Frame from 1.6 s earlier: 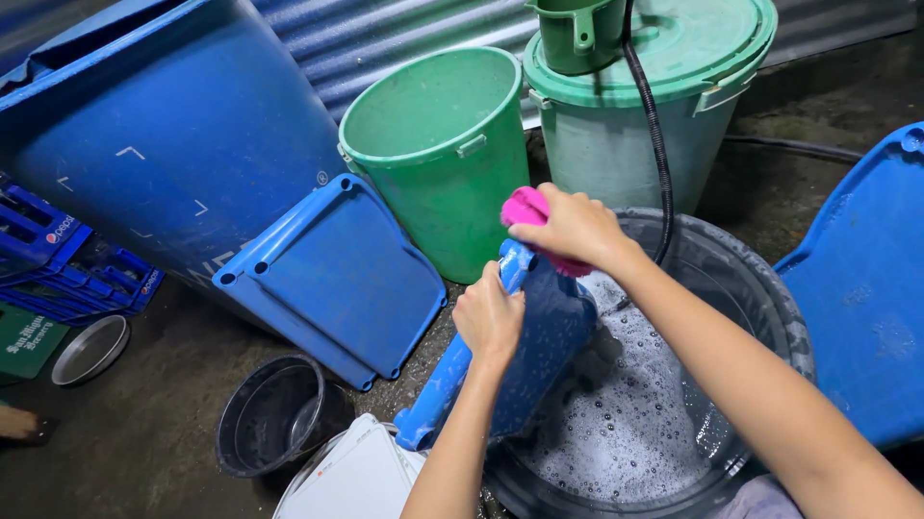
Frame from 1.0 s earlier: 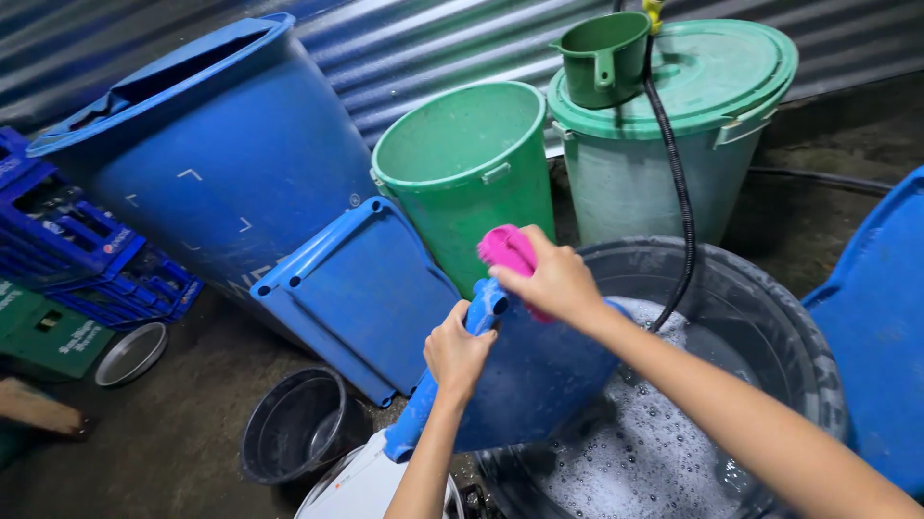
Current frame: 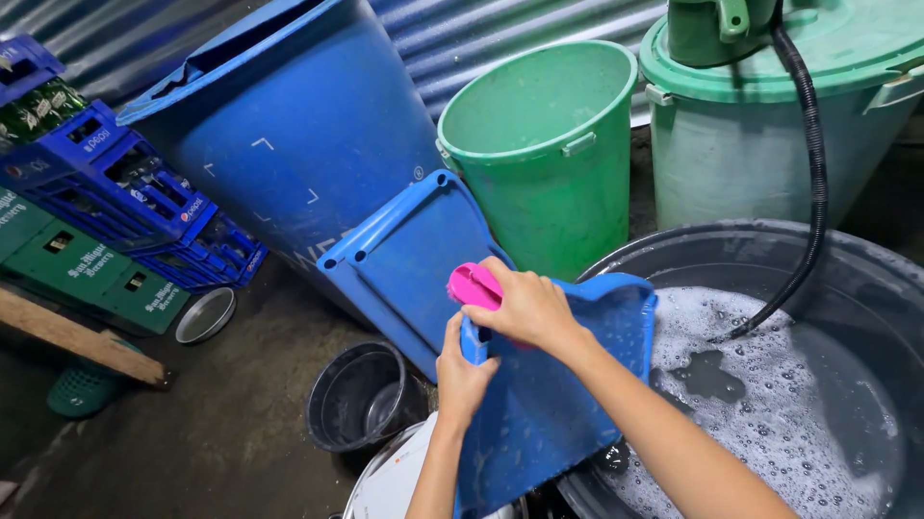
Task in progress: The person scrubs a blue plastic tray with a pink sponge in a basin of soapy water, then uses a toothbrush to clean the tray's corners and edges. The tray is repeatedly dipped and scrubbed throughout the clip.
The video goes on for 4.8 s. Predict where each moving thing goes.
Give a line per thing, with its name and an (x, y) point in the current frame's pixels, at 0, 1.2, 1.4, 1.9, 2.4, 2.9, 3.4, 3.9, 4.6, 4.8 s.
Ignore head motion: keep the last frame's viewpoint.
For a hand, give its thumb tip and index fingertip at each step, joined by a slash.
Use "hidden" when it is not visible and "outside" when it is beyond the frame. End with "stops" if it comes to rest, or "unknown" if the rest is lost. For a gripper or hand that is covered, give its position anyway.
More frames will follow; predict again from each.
blue plastic tray: (552, 392) (570, 378) (562, 371) (562, 372) (580, 358) (575, 362) (593, 351) (605, 386) (587, 383) (598, 366)
pink scrub brush: (482, 296) (503, 312) (601, 297) (631, 307) (607, 303) (691, 304) (736, 284) (626, 314) (684, 288) (767, 275)
left hand: (496, 352)/(463, 307) (513, 358)/(489, 321) (508, 359)/(492, 330) (502, 357)/(487, 334) (526, 353)/(519, 298) (545, 332)/(547, 300) (543, 334)/(531, 298) (555, 327)/(548, 292) (551, 334)/(538, 302) (540, 341)/(523, 315)
right hand: (477, 309)/(493, 273) (502, 327)/(513, 287) (581, 283)/(598, 263) (604, 294)/(627, 276) (593, 308)/(623, 287) (674, 290)/(708, 285) (723, 264)/(752, 263) (621, 314)/(647, 287) (670, 278)/(706, 272) (758, 244)/(775, 249)

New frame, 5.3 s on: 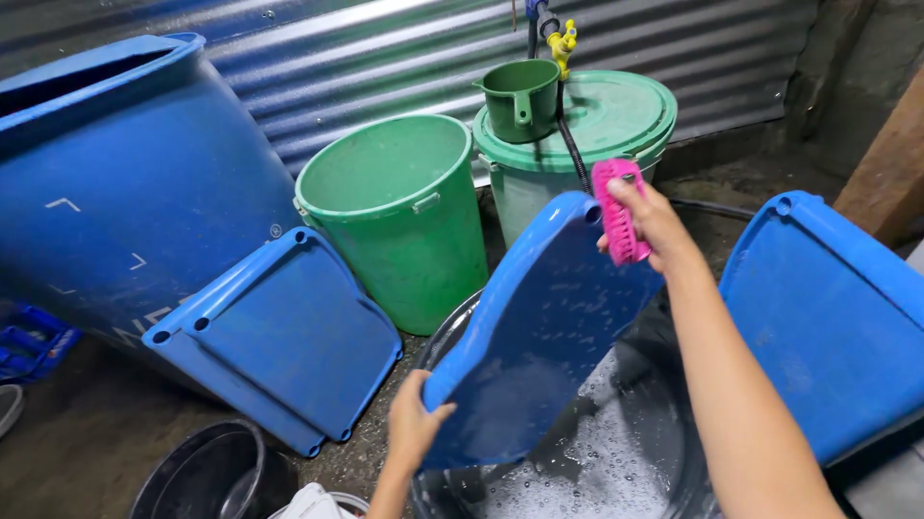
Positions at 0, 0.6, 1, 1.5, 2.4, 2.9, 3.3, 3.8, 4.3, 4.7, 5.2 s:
blue plastic tray: (537, 334) (506, 365) (432, 354) (400, 349) (417, 394) (469, 397) (463, 394) (471, 382) (470, 367) stops
pink scrub brush: (619, 212) (460, 271) (541, 290) (562, 408) (568, 424) stops
white and blue toothbrush: hidden hidden hidden hidden hidden (520, 342) (514, 330) (401, 391) (375, 422) (366, 416) (369, 416)
left hand: (453, 404)/(431, 380) (486, 353)/(463, 321) (392, 341)/(369, 336) (364, 352)/(336, 351) (376, 412)/(346, 416) (457, 468)/(434, 468) (454, 439)/(445, 422) (347, 410)/(363, 417) (362, 414)/(378, 413) (367, 413)/(383, 413) (371, 413)/(386, 413)
right hand: (617, 184)/(606, 186) (474, 280)/(485, 235) (532, 285)/(551, 268) (554, 418)/(566, 393) (540, 396)/(547, 383) (535, 340)/(539, 337) (527, 334)/(522, 327) (417, 391)/(400, 386) (391, 421)/(391, 420) (378, 419)/(377, 413) (385, 417)/(380, 413)

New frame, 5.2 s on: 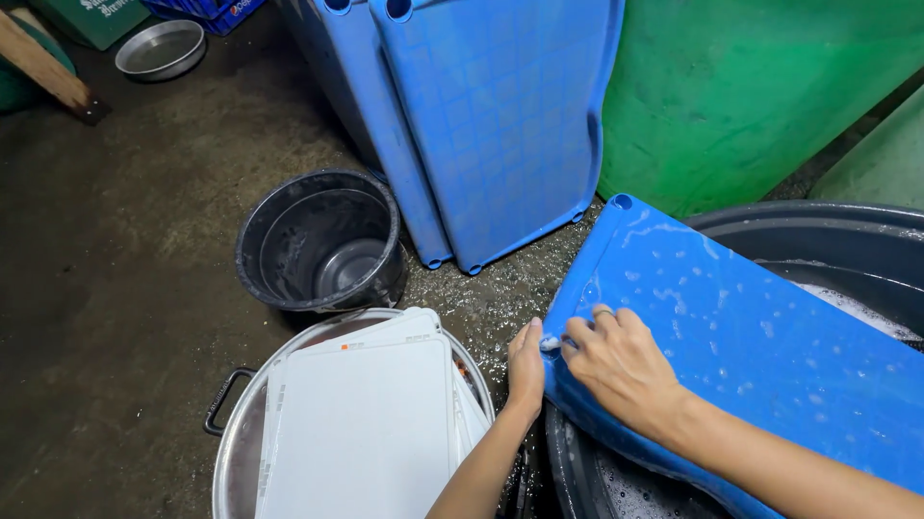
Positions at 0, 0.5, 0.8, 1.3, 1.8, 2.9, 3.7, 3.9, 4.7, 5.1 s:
blue plastic tray: (736, 368) (744, 344) (793, 346) (838, 389) (856, 401) (782, 405) (789, 414) (794, 404) (813, 407) (786, 403)
white and blue toothbrush: (557, 342) (590, 337) (644, 323) (702, 380) (638, 469) (633, 455) (596, 446) (598, 445) (603, 465) (667, 434)
left hand: (534, 320)/(552, 332) (537, 287)/(559, 299) (581, 273)/(597, 280) (604, 291)/(630, 315) (576, 371)/(614, 382) (534, 385)/(567, 375) (537, 385)/(568, 380) (540, 385)/(573, 385) (541, 389)/(571, 382) (525, 380)/(558, 373)
right hand: (585, 361)/(575, 348) (643, 381)/(602, 333) (697, 357)/(657, 315) (772, 420)/(741, 384) outside/(678, 494) (699, 477)/(659, 447) (634, 476)/(634, 470) (627, 478)/(621, 474) (614, 496)/(629, 515) (702, 468)/(685, 448)

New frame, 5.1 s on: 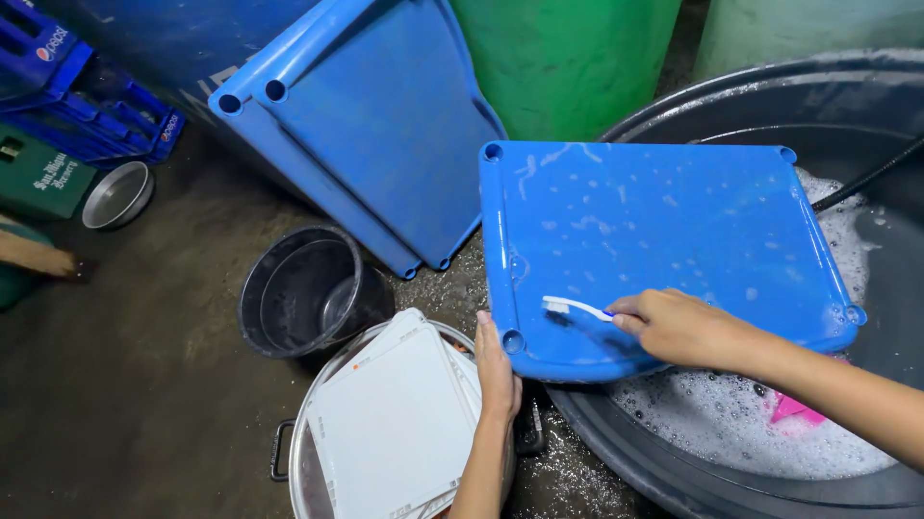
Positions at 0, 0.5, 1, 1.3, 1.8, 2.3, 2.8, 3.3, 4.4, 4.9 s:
blue plastic tray: (664, 252) (665, 258) (663, 253) (658, 253) (663, 240) (658, 234) (658, 249) stops
white and blue toothbrush: (589, 310) (541, 340) (543, 344) (546, 315) (584, 300) (564, 266) (590, 315) (570, 315) (556, 310) (547, 307)
left hand: (479, 316)/(507, 302) (479, 321)/(505, 313) (489, 310)/(516, 304) (501, 301)/(522, 295) (518, 275)/(540, 262) (523, 265)/(554, 251) (515, 274)/(539, 265) (513, 278)/(543, 269) (512, 286)/(539, 273) (508, 286)/(539, 279)
right hand: (615, 322)/(608, 315) (577, 343)/(543, 330) (566, 346)/(550, 339) (596, 325)/(566, 309) (655, 335)/(596, 296) (616, 303)/(587, 275) (617, 319)/(599, 294) (614, 320)/(593, 314) (583, 307)/(569, 305) (578, 311)/(564, 302)

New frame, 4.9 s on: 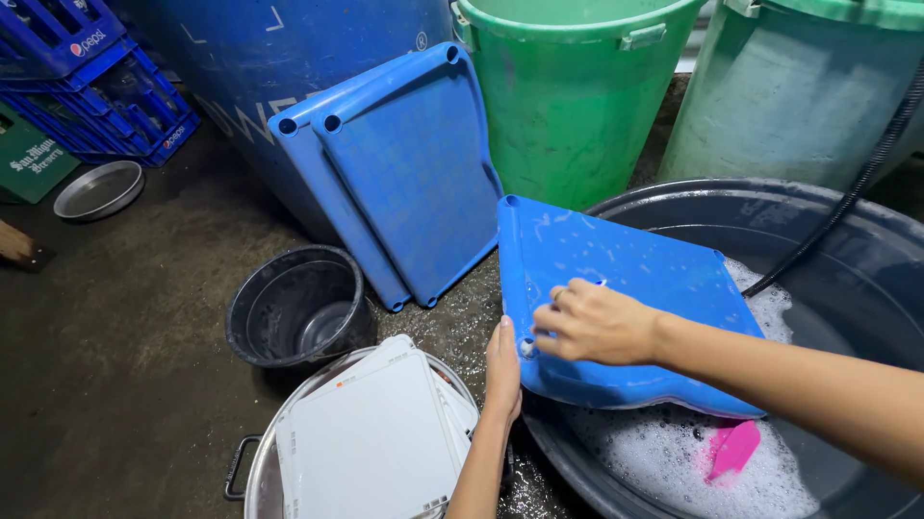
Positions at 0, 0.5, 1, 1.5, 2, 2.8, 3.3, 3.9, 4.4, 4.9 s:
blue plastic tray: (628, 306) (638, 300) (639, 301) (641, 307) (651, 296) (637, 325) (644, 341) (639, 352) (689, 325) (706, 363)
white and blue toothbrush: (543, 334) (550, 347) (542, 358) (548, 345) (547, 373) (573, 366) (584, 365) (608, 318) (622, 276) (570, 278)
left hand: (503, 319)/(529, 318) (507, 321)/(532, 318) (503, 325)/(529, 321) (496, 334)/(522, 327) (491, 337)/(519, 332) (487, 346)/(506, 340) (510, 388)/(494, 399) (484, 289)/(452, 293) (556, 267)/(516, 227) (578, 278)/(534, 244)
right hand: (569, 340)/(558, 332) (566, 354)/(568, 371) (567, 362)/(571, 357) (564, 360)/(557, 344) (572, 381)/(569, 381) (593, 378)/(588, 387) (606, 378)/(600, 374) (634, 331)/(621, 316) (646, 297)/(628, 267) (591, 300)/(588, 292)

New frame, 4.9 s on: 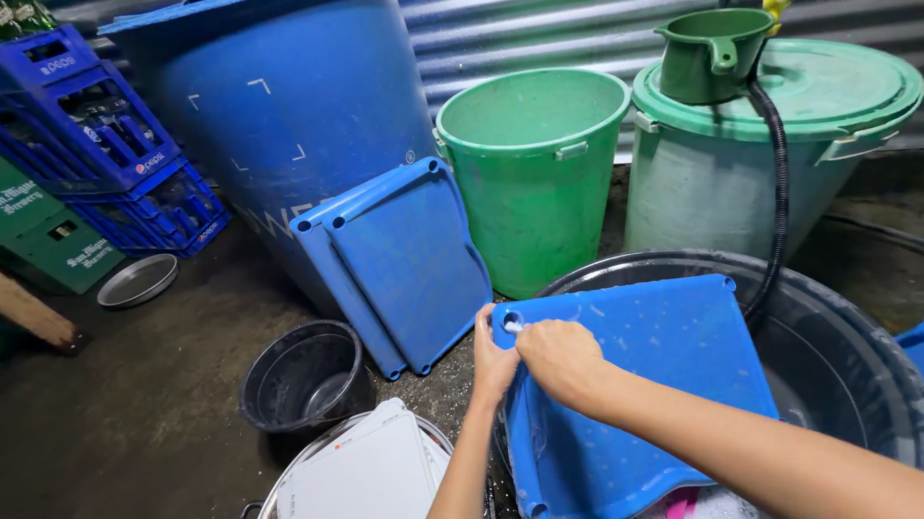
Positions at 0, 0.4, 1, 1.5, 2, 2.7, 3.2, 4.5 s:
blue plastic tray: (638, 396) (613, 390) (621, 380) (622, 379) (619, 381) stops
white and blue toothbrush: (521, 329) (507, 323) (508, 345) (504, 356) (509, 335) (514, 341) hidden hidden
left hand: (532, 330)/(499, 304) (532, 350)/(499, 314) (535, 368)/(504, 339) (526, 364)/(491, 343) (520, 363)/(489, 347) (524, 370)/(493, 345) (515, 369)/(505, 353) (531, 374)/(490, 348)
right hand: (538, 346)/(537, 340) (539, 325)/(545, 322) (524, 339)/(528, 336) (522, 369)/(523, 362) (520, 352)/(519, 340) (528, 343)/(534, 330) (490, 362)/(496, 361) (516, 363)/(519, 362)

